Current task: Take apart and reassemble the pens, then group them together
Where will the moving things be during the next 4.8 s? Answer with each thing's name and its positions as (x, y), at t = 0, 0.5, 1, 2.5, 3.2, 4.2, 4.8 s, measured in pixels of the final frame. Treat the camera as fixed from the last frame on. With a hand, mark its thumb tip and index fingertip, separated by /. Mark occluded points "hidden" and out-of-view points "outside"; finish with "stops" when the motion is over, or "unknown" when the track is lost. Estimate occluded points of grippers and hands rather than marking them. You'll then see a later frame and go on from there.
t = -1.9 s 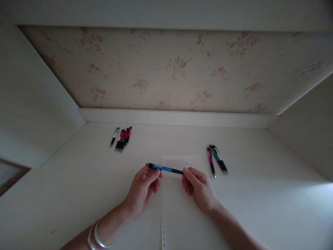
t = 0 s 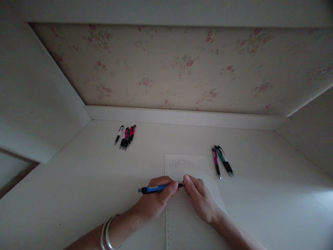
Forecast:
blue pen: (160, 188) (163, 200) (172, 180) (170, 178) (170, 177) (167, 184) (172, 183)
black rubber pen grip: (180, 185) (179, 190) (185, 176) (180, 174) (180, 173) (176, 179) (176, 181)
left hand: (177, 182)/(174, 199) (182, 194)/(185, 198) (175, 186)/(176, 180) (170, 173)/(165, 189) (170, 173)/(165, 187) (176, 188)/(176, 175) (172, 185)/(174, 187)
right hand: (183, 175)/(188, 192) (179, 174)/(187, 193) (190, 165)/(194, 181) (187, 170)/(185, 169) (187, 169)/(185, 170) (183, 175)/(182, 177) (180, 179)/(177, 183)

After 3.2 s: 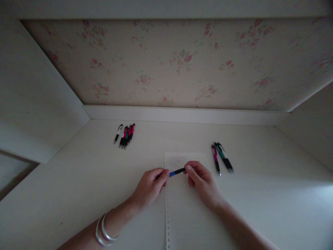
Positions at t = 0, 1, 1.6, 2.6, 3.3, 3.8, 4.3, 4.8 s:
blue pen: (170, 175) (166, 181) (172, 181) (172, 182) (173, 181) (176, 178) (174, 181) (163, 194)
black rubber pen grip: (180, 171) (176, 176) (176, 179) (176, 180) (176, 181) (180, 177) (179, 180) (176, 186)
left hand: (170, 170)/(165, 185) (176, 186)/(176, 172) (172, 183)/(174, 184) (171, 184)/(172, 189) (173, 180)/(171, 194) (170, 183)/(176, 175) (175, 184)/(177, 187) (177, 183)/(174, 198)
right hand: (187, 166)/(185, 167) (182, 172)/(182, 174) (180, 177)/(177, 180) (182, 176)/(185, 187) (181, 175)/(185, 187) (182, 167)/(187, 182) (182, 170)/(186, 185) (182, 177)/(182, 190)

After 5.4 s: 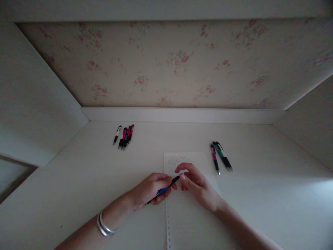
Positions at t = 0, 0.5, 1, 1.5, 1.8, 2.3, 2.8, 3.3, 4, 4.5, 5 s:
silver pen tip cone: (182, 174) (182, 174) (182, 174) (183, 174) (183, 174) (183, 174) (189, 165) (185, 167) (180, 169) stops
black rubber pen grip: (176, 179) (176, 179) (175, 179) (175, 179) (176, 179) (176, 179) (173, 176) (171, 171) (172, 171) (174, 177) (177, 179)
left hand: (174, 179)/(176, 189) (173, 178)/(174, 189) (174, 178)/(175, 189) (174, 179)/(175, 190) (174, 178)/(175, 189) (174, 179)/(175, 189) (172, 175)/(174, 185) (169, 170)/(173, 179) (172, 171)/(172, 183) (172, 174)/(174, 180) (177, 186)/(178, 177)
right hand: (181, 174)/(177, 173) (180, 175)/(178, 177) (180, 174)/(180, 177) (180, 175)/(180, 177) (179, 175)/(180, 176) (180, 176)/(180, 175) (189, 162)/(189, 165) (183, 172)/(176, 170) (180, 185)/(172, 180) (176, 184)/(178, 189) (175, 180)/(177, 194)

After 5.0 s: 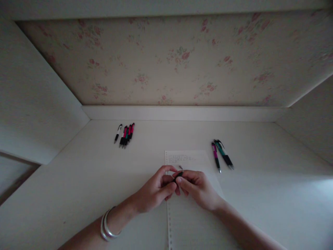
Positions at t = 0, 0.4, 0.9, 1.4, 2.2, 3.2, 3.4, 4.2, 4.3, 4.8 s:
black rubber pen grip: (177, 176) (178, 177) (178, 177) (180, 176) (182, 173) (201, 162) (206, 163) (184, 164) stops
black pen barrel tube: hidden hidden hidden hidden hidden (170, 167) (176, 175) (175, 176) (174, 173) (179, 177)
sheet of lined paper: (195, 197) (195, 197) (195, 197) (195, 197) (195, 197) (200, 192) (200, 192) (197, 192) stops
left hand: (177, 184)/(178, 175) (179, 187)/(179, 173) (179, 186)/(180, 173) (180, 184)/(185, 172) (179, 182)/(183, 171) (171, 172)/(173, 178) (175, 180)/(179, 185) (175, 183)/(177, 185) (174, 180)/(176, 181) (177, 185)/(180, 185)
right hand: (176, 178)/(177, 191) (176, 180)/(179, 188) (176, 184)/(170, 179) (176, 176)/(178, 186) (179, 171)/(178, 181) (204, 155)/(198, 162) (205, 153)/(201, 152) (187, 165)/(185, 160) (190, 165)/(187, 164) (178, 175)/(177, 185)

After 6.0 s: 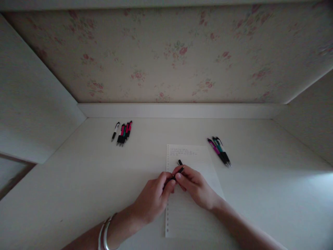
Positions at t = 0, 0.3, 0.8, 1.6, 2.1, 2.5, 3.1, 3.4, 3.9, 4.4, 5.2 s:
blue pen: (166, 183) (169, 180) (171, 180) (170, 180) (172, 181) (172, 179) (172, 181) (171, 179) (169, 181) (165, 184) (163, 185)
black pen barrel tube: (180, 172) (178, 173) (180, 174) (179, 174) (179, 175) (179, 173) (180, 174) (179, 173) (182, 171) (183, 170) (188, 165)
left hand: (174, 181)/(175, 182) (174, 180)/(175, 189) (173, 180)/(173, 193) (171, 177)/(171, 193) (171, 179)/(170, 194) (171, 177)/(170, 193) (172, 178)/(172, 192) (173, 179)/(175, 187) (173, 179)/(176, 185) (173, 179)/(178, 177) (175, 178)/(176, 185)
right hand: (177, 173)/(174, 179) (174, 176)/(174, 182) (174, 176)/(176, 183) (172, 177)/(175, 184) (173, 182)/(173, 177) (175, 177)/(172, 178) (176, 177)/(171, 164) (173, 178)/(174, 174) (179, 173)/(176, 166) (178, 172)/(176, 172) (186, 166)/(182, 163)

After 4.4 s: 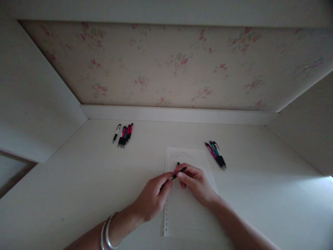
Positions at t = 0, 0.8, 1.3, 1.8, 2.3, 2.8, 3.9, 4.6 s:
blue pen: (164, 185) (162, 186) (162, 185) (161, 178) (155, 165) (159, 166) (163, 174) (163, 175)
black pen barrel tube: (181, 172) (186, 167) (185, 149) (185, 149) (159, 153) (180, 144) (178, 161) (178, 161)
left hand: (172, 180)/(177, 179) (173, 180)/(175, 186) (173, 179)/(171, 190) (169, 175)/(169, 182) (159, 164)/(159, 173) (162, 165)/(162, 175) (169, 172)/(168, 183) (169, 172)/(168, 183)
right hand: (177, 173)/(175, 174) (184, 168)/(181, 165) (191, 167)/(186, 158) (189, 162)/(187, 163) (161, 156)/(166, 153) (181, 146)/(182, 151) (178, 173)/(169, 161) (180, 177)/(173, 168)

